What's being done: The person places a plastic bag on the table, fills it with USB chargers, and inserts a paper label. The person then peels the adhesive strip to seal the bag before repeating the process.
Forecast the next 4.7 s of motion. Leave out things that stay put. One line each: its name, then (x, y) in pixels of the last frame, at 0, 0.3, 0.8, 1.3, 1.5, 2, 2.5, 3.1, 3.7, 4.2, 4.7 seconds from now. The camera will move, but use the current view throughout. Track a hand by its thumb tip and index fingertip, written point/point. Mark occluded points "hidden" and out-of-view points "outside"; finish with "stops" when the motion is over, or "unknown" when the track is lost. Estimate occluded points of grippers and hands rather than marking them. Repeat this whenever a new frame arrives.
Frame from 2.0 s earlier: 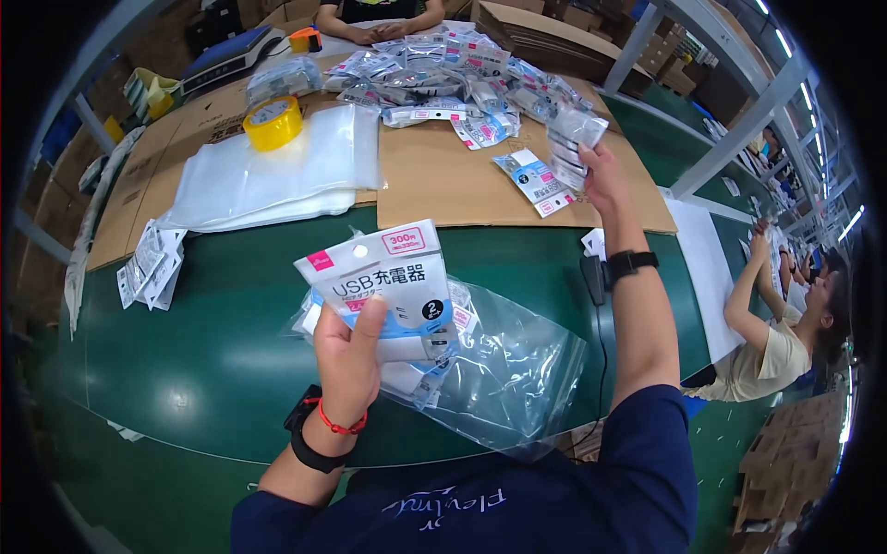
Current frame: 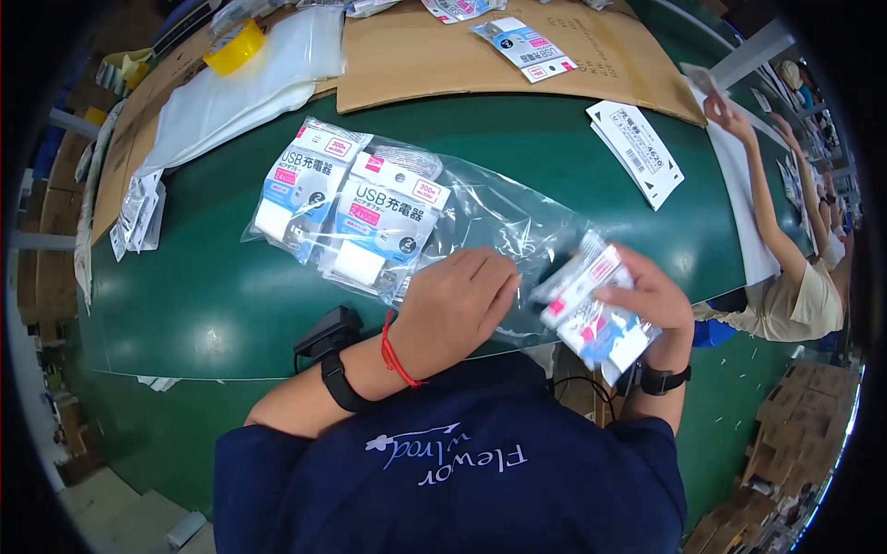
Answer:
clear plastic bag with chargers: (416, 235) (392, 235) (402, 238) (398, 239) (392, 233) (394, 229) (421, 220) (439, 218) stops
stack of USB charger packs: (596, 307) (540, 293) (436, 254) (419, 235) (407, 228) (396, 220) (397, 206) (399, 191) stops
white Daiso paper label: (638, 150) (638, 150) (638, 150) (638, 150) (638, 150) (638, 150) (638, 150) (638, 150) (616, 97) (478, 159) (614, 171)
left hand: (513, 285)/(506, 276) (513, 298)/(516, 288) (519, 351)/(531, 335) (534, 363)/(547, 343) (532, 362)/(544, 339) (533, 352)/(548, 318) (417, 256)/(392, 180) (430, 238)/(423, 162) (425, 221)/(420, 140) (421, 188)/(441, 153) (387, 166)/(411, 142)
right hand: (602, 279)/(588, 244) (526, 269)/(509, 231) (463, 233)/(456, 213) (444, 241)/(435, 232) (427, 233)/(425, 222) (415, 231)/(416, 220) (635, 320)/(599, 299) (651, 160)/(656, 145) (642, 148)/(635, 118) (585, 161)/(575, 143) (674, 196)/(678, 204)

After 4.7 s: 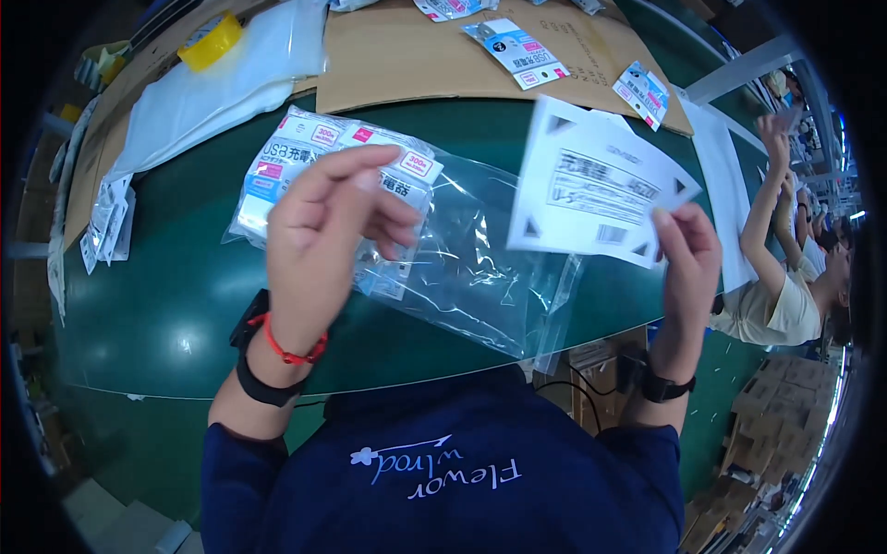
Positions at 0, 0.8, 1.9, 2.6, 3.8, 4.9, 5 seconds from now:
clear plastic bag with chargers: (416, 238) (397, 227) (384, 214) (388, 228) (429, 233) (450, 242) (447, 242)
stack of USB charger packs: (388, 201) (364, 202) hidden hidden hidden hidden hidden
white Daiso paper label: (600, 187) (496, 242) (347, 178) (356, 180) (325, 180) stops
left hand: (373, 187)/(398, 159) (230, 200)/(248, 172) (238, 171)/(264, 153) (325, 233)/(301, 159) (526, 354)/(517, 359) (467, 356)/(480, 337) (448, 343)/(459, 328)
right hand: (659, 215)/(663, 222) (557, 239)/(553, 243) (427, 199)/(454, 193) (472, 233)/(482, 223) (545, 369)/(546, 354) (621, 349)/(626, 340) (659, 343)/(668, 338)

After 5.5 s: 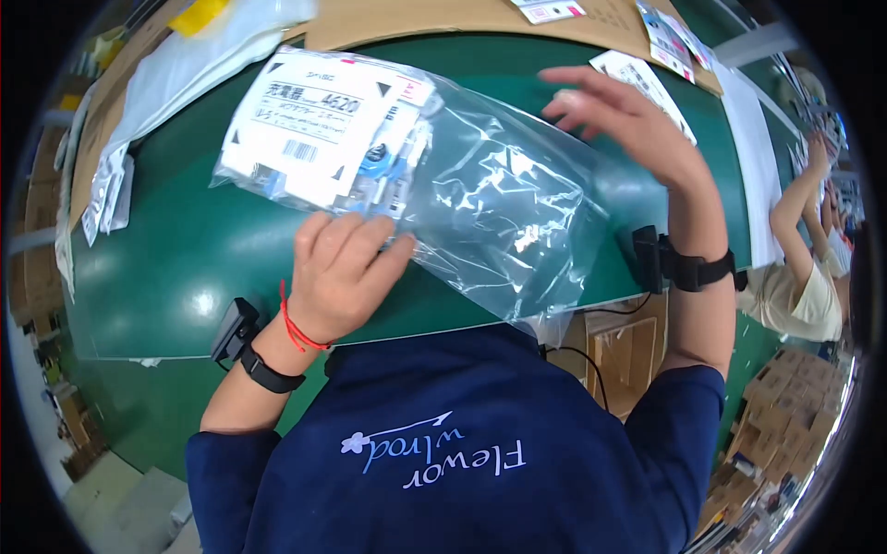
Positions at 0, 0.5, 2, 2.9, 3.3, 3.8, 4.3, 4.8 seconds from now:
clear plastic bag with chargers: (423, 173) (382, 219) (314, 94) (306, 100) (291, 86) (303, 92) (300, 89) (283, 89)
white Daiso paper label: (308, 118) (310, 133) (304, 84) (299, 95) (283, 85) (292, 92) (285, 95) (273, 89)
left hand: (388, 255)/(405, 239) (329, 293)/(327, 274) (211, 102)/(221, 98) (213, 91)/(229, 94) (191, 77)/(201, 71) (206, 84)/(214, 83) stops
right hand: (577, 107)/(555, 77) (528, 184)/(501, 121) outside/(366, 0) (360, 3)/(372, 21) outside outside outside outside

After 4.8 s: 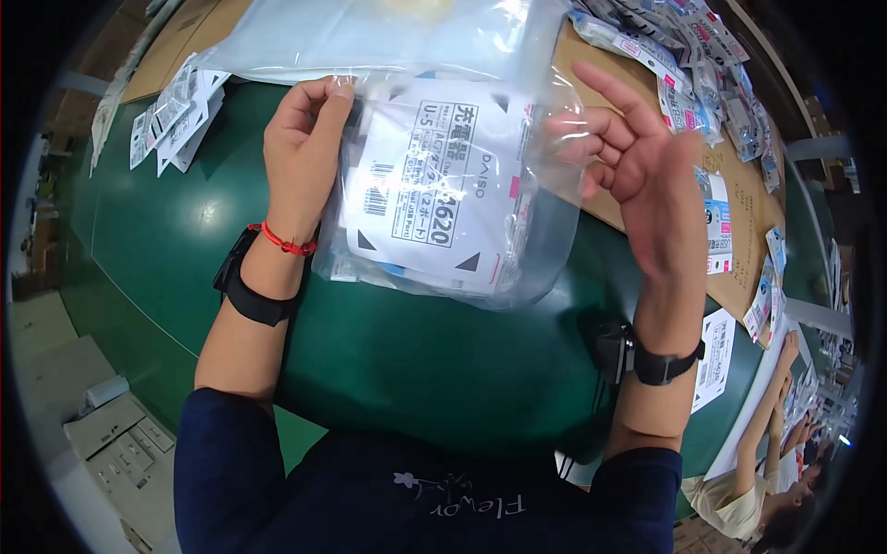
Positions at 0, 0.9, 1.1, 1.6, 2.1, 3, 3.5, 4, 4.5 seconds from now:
clear plastic bag with chargers: (443, 187) (445, 184) (452, 183) (464, 196) stops
white Daiso paper label: (432, 177) (437, 173) (441, 173) (460, 199) (449, 200) stops
left hand: (347, 89)/(350, 90) (339, 107)/(335, 100) (359, 88)/(362, 68) (510, 121)/(510, 121) (510, 116)/(509, 117) (512, 126)/(520, 119) (512, 127)/(525, 116) stops
right hand: (608, 130)/(587, 77) (549, 132)/(563, 89) (554, 129)/(566, 89) (539, 140)/(563, 74) (555, 130)/(543, 110) (537, 130)/(544, 113) (538, 130)/(546, 115) (539, 130)/(545, 120) (549, 121)/(553, 102)

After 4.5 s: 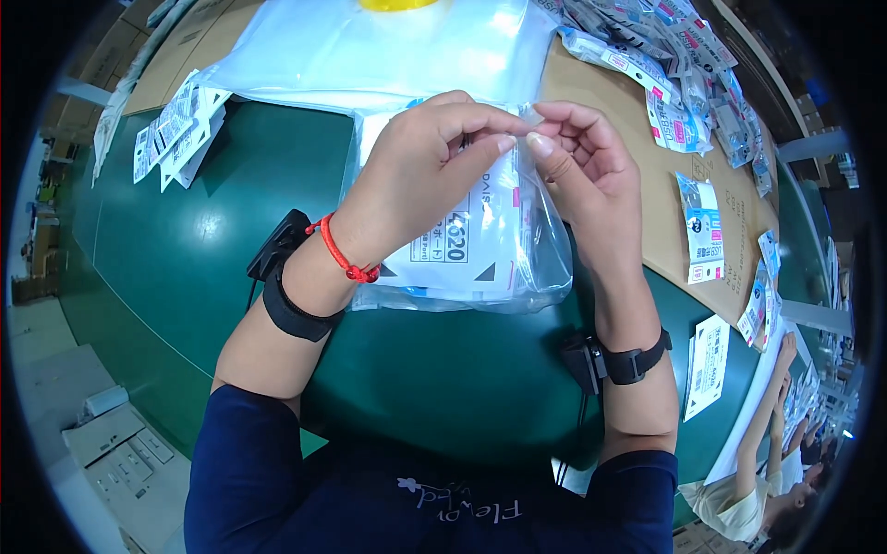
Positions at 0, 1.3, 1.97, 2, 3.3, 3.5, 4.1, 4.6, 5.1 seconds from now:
left hand: (504, 147)/(519, 133) (491, 147)/(518, 137) (486, 148)/(522, 132) (486, 148)/(523, 132) (490, 153)/(532, 139) (488, 154)/(529, 141) (483, 152)/(538, 135) (481, 154)/(538, 137) unknown
right hand: (539, 140)/(543, 120) (535, 146)/(539, 139) (589, 119)/(574, 110) (589, 119)/(575, 109) (596, 108)/(605, 80) (615, 104)/(600, 96) (580, 114)/(562, 124) (604, 108)/(578, 115) (588, 124)/(565, 132)

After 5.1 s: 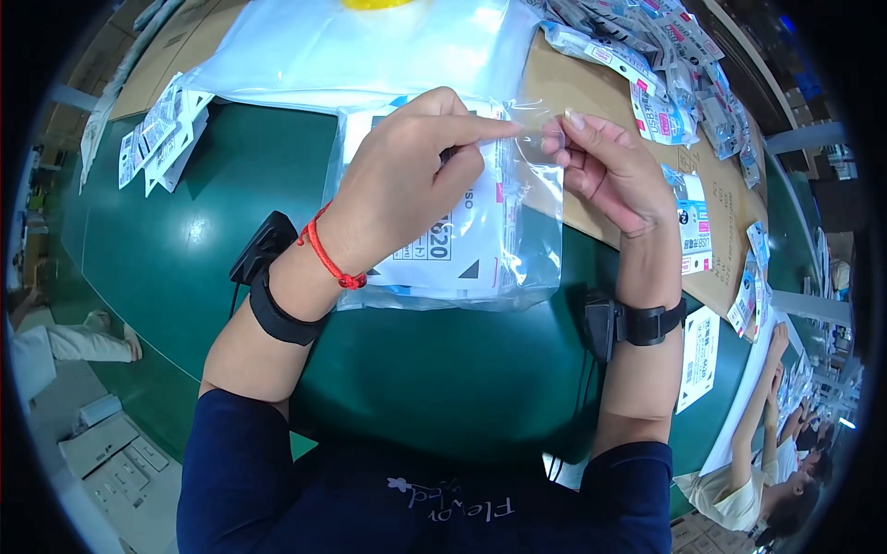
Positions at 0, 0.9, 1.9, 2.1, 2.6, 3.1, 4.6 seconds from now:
clear plastic bag with chargers: (455, 211) (452, 211) (423, 197) (444, 202) (476, 82) outside outside
white Daiso paper label: (434, 222) (436, 222) (414, 185) (438, 187) (468, 37) hidden hidden
clear plastic bag: hidden hidden hidden hidden hidden (351, 56) (442, 307)
right hand: (571, 117)/(547, 125) (560, 111)/(568, 116) (513, 124)/(532, 112) (514, 125)/(530, 110) (557, 107)/(564, 89) (553, 106)/(559, 88) (622, 266)/(634, 227)

